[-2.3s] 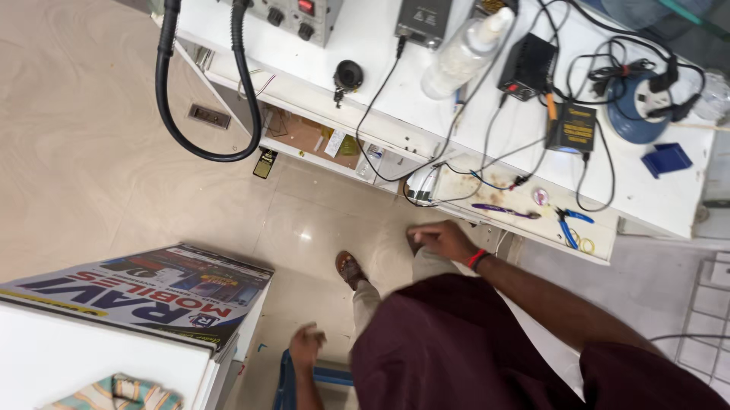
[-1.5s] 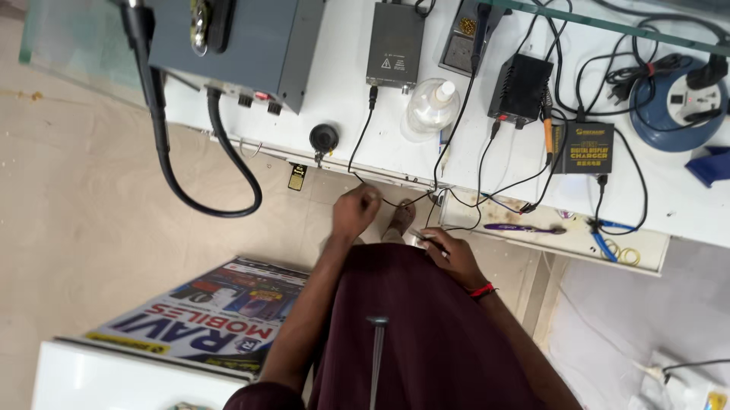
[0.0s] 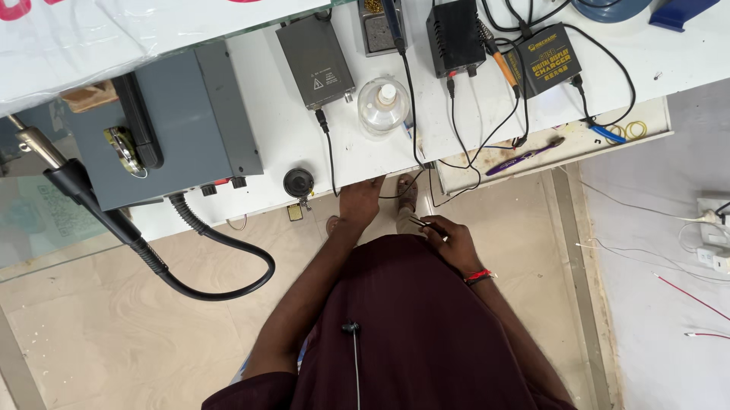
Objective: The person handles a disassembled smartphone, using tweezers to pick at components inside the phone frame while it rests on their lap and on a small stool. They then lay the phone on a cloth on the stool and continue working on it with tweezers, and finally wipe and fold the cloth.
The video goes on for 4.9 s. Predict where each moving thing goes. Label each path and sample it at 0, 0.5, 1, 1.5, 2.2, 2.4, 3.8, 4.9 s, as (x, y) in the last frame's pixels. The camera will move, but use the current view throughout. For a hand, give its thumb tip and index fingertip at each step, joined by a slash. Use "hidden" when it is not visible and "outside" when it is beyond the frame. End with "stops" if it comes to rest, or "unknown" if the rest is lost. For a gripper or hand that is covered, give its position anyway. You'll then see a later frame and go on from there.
black tweezers: (429, 227) (432, 228) (434, 227) (438, 229) (441, 232) (441, 233) (419, 260) (433, 252)
left hand: (371, 188)/(385, 163) (369, 192)/(391, 166) (366, 196)/(379, 167) (367, 194)/(390, 168) (367, 195)/(389, 168) (368, 195)/(389, 168) (384, 238)/(399, 212) (381, 180)/(381, 167)
right hand: (428, 230)/(423, 218) (431, 232)/(427, 220) (434, 231)/(429, 219) (437, 232)/(431, 220) (439, 236)/(435, 225) (440, 236)/(436, 224) (415, 264)/(412, 253) (427, 255)/(426, 244)

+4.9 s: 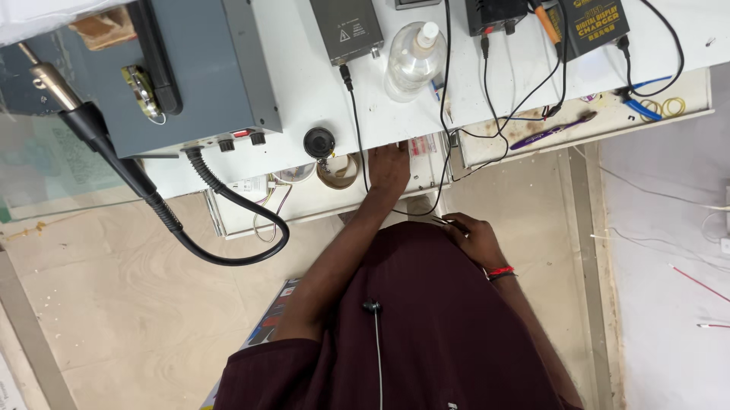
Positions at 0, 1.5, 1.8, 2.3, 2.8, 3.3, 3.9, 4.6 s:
black tweezers: (452, 224) (449, 215) (441, 215) (427, 233) (437, 246) (462, 234) (498, 218) (412, 161)
tiny phone component: hidden hidden (411, 207) (382, 237) (362, 276) (389, 293) hidden hidden
left hand: (403, 147)/(403, 134) (424, 184)/(424, 168) (404, 203)/(404, 184) (373, 237)/(380, 216) (354, 274)/(378, 264) (381, 290)/(407, 286) (444, 233)/(448, 242) (324, 216)/(329, 209)
right hand: (446, 227)/(445, 217) (446, 220)/(445, 208) (442, 219)/(437, 208) (425, 239)/(424, 226) (426, 248)/(424, 232) (437, 235)/(428, 218) (491, 222)/(485, 215) (418, 161)/(410, 160)

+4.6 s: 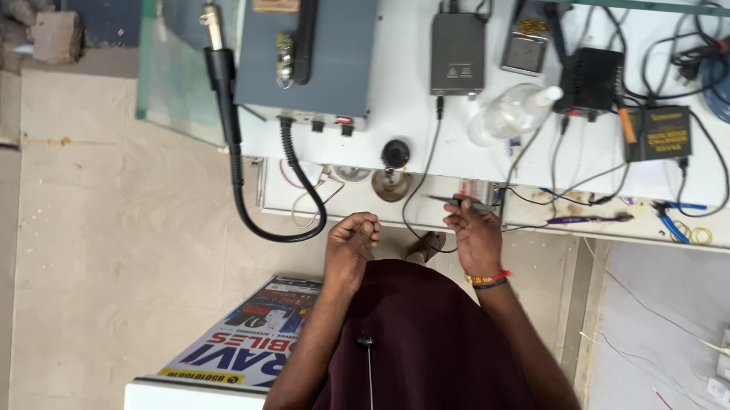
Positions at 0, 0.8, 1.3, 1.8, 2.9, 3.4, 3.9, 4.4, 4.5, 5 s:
black tweezers: (462, 203) (432, 194) (441, 199) (438, 199) (571, 260) (542, 328) outside outside outside outside
left hand: (371, 223)/(376, 218) (369, 199)/(370, 169) (381, 187)/(401, 158) (382, 172)/(397, 145) (443, 268)/(450, 267) (511, 277)/(507, 285) outside outside outside outside
right hand: (468, 204)/(459, 201) (434, 193)/(426, 201) (441, 197)/(433, 199) (441, 199)/(437, 198) (590, 251)/(579, 245) (559, 319)/(539, 317) outside/(575, 409) outside/(560, 402) (575, 409)/(565, 400) outside

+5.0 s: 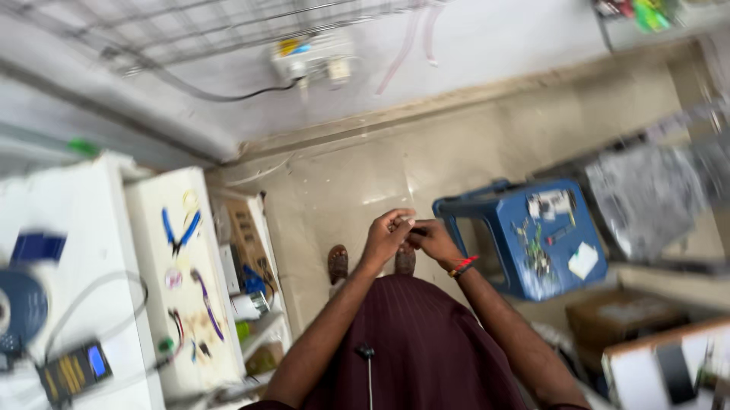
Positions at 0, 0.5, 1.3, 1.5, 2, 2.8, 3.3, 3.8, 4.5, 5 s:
black tweezers: (415, 231) (368, 261) (242, 271) (236, 276) (182, 255) (147, 232) (152, 274) (154, 318) (148, 338) (150, 336)
tiny phone component: hidden hidden hidden hidden hidden (127, 318) (130, 363) (130, 406) outside (146, 407)
left hand: (411, 221)/(412, 214) (316, 301)/(316, 291) (233, 329)/(230, 320) (221, 334)/(218, 327) (174, 353)/(170, 347) (135, 323)/(127, 328) (129, 366)/(133, 368) outside/(135, 409) outside (144, 408)/outside
right hand: (403, 231)/(397, 233) (361, 258)/(360, 268) (233, 273)/(236, 283) (225, 280)/(226, 287) (177, 254)/(183, 265) (160, 226)/(134, 237) (164, 279)/(137, 270) (170, 318)/(136, 320) (159, 341)/(139, 344) (162, 335)/(140, 340)

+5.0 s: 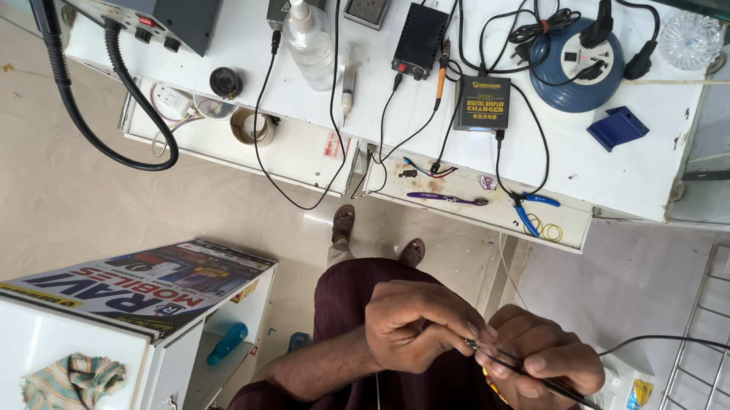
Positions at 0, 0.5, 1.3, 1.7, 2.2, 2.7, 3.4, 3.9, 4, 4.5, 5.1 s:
black tweezers: (534, 375) (545, 371) (537, 385) (531, 382) (522, 378) (512, 385) (467, 242) (444, 247) (454, 236) (465, 203) (461, 185)
tiny phone component: (471, 344) (479, 346) (478, 365) (476, 337) (467, 337) (460, 346) hidden hidden hidden hidden hidden
left hand: (470, 340)/(466, 329) (476, 349)/(471, 332) (477, 369)/(470, 353) (476, 360)/(470, 357) (465, 359)/(460, 353) (456, 370)/(446, 370) (383, 237)/(382, 232) (410, 211)/(414, 201) (413, 209)/(418, 199) (409, 205)/(417, 201) (433, 198)/(438, 193)
right hand: (528, 385)/(535, 362) (535, 388)/(548, 358) (491, 364)/(525, 360) (488, 358)/(517, 351) (481, 355)/(507, 346) (468, 365)/(502, 356) (450, 239)/(451, 229) (430, 243)/(434, 227) (441, 234)/(452, 214) (463, 201)/(463, 193) (461, 190)/(460, 182)

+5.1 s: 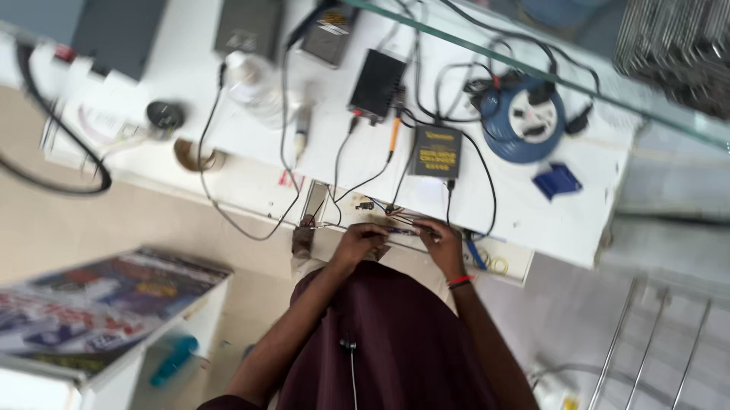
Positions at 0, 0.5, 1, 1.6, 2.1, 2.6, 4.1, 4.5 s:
left hand: (387, 236)/(393, 230) (352, 212)/(351, 207) (355, 221)/(353, 215) (281, 358)/(277, 350) outside outside outside outside
right hand: (415, 227)/(415, 219) (416, 226)/(414, 216) (395, 250)/(392, 247) (319, 345)/(318, 341) outside outside outside outside

